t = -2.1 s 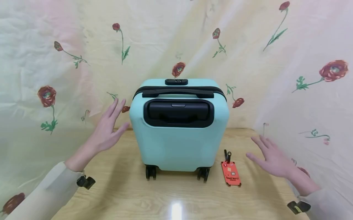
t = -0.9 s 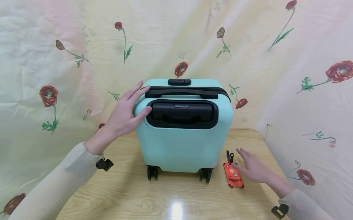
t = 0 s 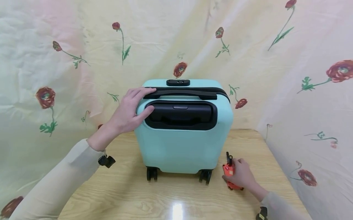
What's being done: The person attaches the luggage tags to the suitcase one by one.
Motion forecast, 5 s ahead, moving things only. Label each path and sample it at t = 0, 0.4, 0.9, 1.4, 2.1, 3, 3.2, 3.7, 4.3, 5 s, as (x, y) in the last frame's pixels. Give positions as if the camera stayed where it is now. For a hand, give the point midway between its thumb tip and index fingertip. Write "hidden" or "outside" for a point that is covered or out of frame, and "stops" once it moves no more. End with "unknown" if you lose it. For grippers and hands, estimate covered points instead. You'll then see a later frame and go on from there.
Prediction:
orange luggage tag with black strap: (232, 175) (236, 171) (253, 144) (263, 120) (234, 122) (209, 111) (205, 110) (200, 114) (181, 114) (186, 109)
left hand: (161, 98) (161, 97) (160, 98) (160, 98) (161, 98) (179, 87) (186, 89) (183, 91) (189, 81) (187, 81)
right hand: (234, 169) (238, 165) (255, 140) (263, 112) (230, 113) (209, 109) (205, 108) (199, 109) (191, 92) (191, 78)

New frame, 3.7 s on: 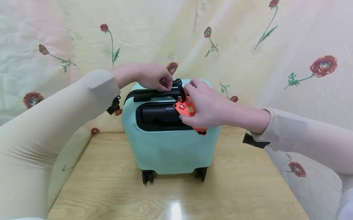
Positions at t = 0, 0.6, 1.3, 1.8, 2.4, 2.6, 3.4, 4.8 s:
orange luggage tag with black strap: (190, 112) (172, 114) (178, 109) (179, 110) (181, 112) (181, 114) (181, 114) (177, 114)
left hand: (174, 91) (180, 80) (178, 81) (179, 81) (181, 83) stops
right hand: (190, 108) (181, 92) (180, 78) (181, 81) stops

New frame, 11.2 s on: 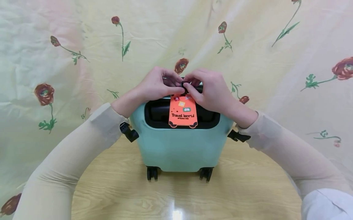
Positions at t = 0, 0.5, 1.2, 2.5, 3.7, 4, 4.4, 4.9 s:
right hand: (190, 84) (190, 84) (190, 86) (192, 76) (188, 78) (190, 78) (193, 75) (195, 73)

